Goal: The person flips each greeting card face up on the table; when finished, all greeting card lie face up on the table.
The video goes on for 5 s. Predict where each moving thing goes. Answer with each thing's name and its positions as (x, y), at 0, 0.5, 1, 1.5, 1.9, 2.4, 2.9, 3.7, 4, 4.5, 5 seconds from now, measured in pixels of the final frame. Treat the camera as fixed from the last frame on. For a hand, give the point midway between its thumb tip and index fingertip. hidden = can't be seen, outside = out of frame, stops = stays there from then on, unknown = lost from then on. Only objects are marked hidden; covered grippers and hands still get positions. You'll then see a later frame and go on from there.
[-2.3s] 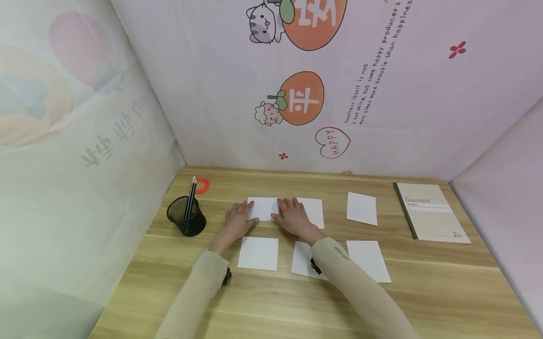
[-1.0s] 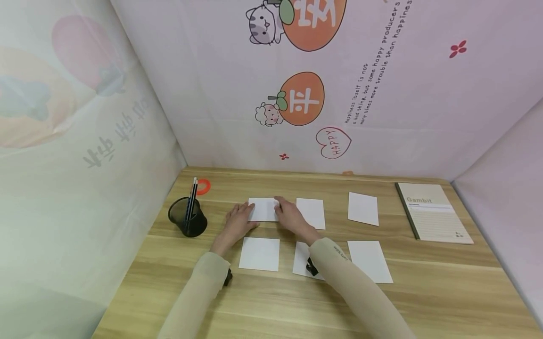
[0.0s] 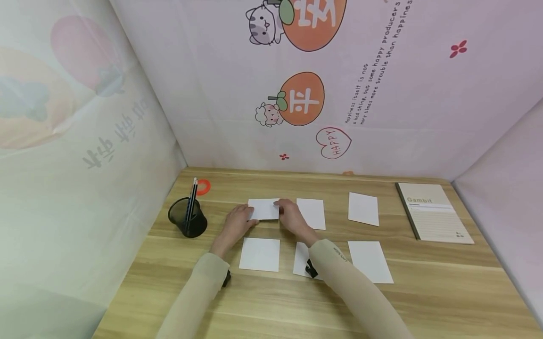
white greeting card with red calligraphy: (264, 209) (263, 209) (263, 208) (262, 206) (263, 206) (263, 206) (264, 207) (266, 203) (266, 201) stops
left hand: (261, 216) (260, 214) (255, 212) (255, 209) (255, 207) (254, 207) (254, 204) (256, 207) (257, 206) stops

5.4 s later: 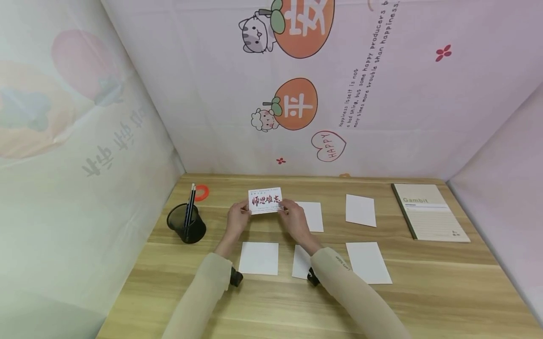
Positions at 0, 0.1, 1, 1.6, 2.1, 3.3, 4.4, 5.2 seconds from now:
left hand: (255, 208) (256, 209) (258, 208) (258, 211) (258, 211) (273, 207) (313, 223) (315, 225)
right hand: (284, 208) (284, 208) (283, 213) (281, 214) (281, 214) (290, 207) (320, 209) (325, 208)

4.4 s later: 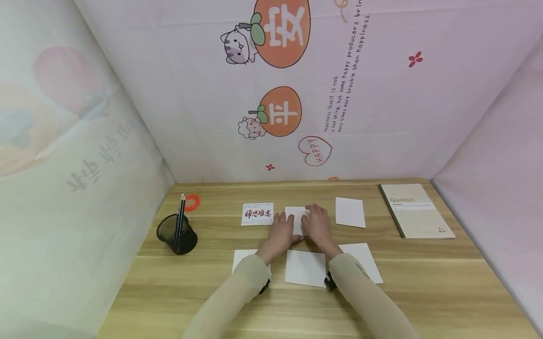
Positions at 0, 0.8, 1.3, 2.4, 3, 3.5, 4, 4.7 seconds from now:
left hand: (303, 226) (305, 228) (305, 228) (305, 232) (305, 226) (300, 219) (296, 213) (293, 214)

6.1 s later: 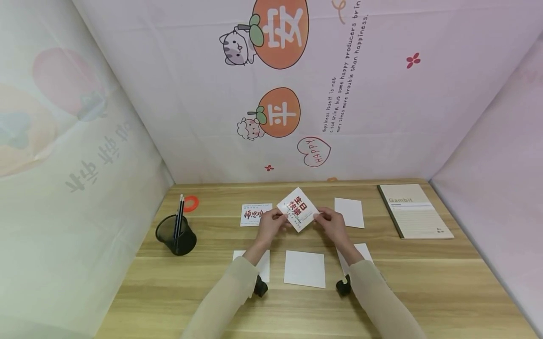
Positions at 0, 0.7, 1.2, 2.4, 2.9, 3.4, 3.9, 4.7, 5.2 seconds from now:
left hand: (293, 216) (289, 215) (290, 213) (293, 220) (295, 219) (297, 222) (297, 224) (302, 221) (314, 220)
right hand: (320, 213) (326, 210) (322, 214) (324, 215) (322, 215) (320, 217) (319, 218) (328, 214) (355, 211)

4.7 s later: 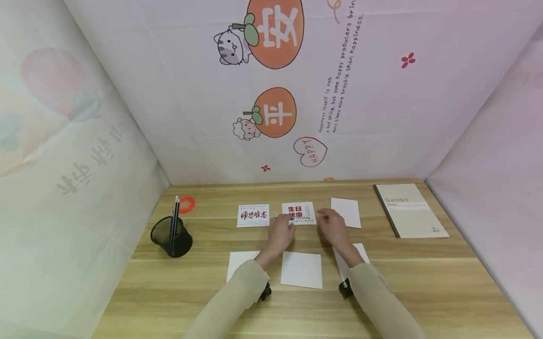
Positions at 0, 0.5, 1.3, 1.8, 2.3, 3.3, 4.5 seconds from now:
left hand: (298, 222) (311, 220) (342, 217) (348, 217) (348, 220) (341, 220) (343, 206)
right hand: (324, 214) (351, 211) (366, 208) (365, 205) (362, 204) (364, 216) (366, 209)

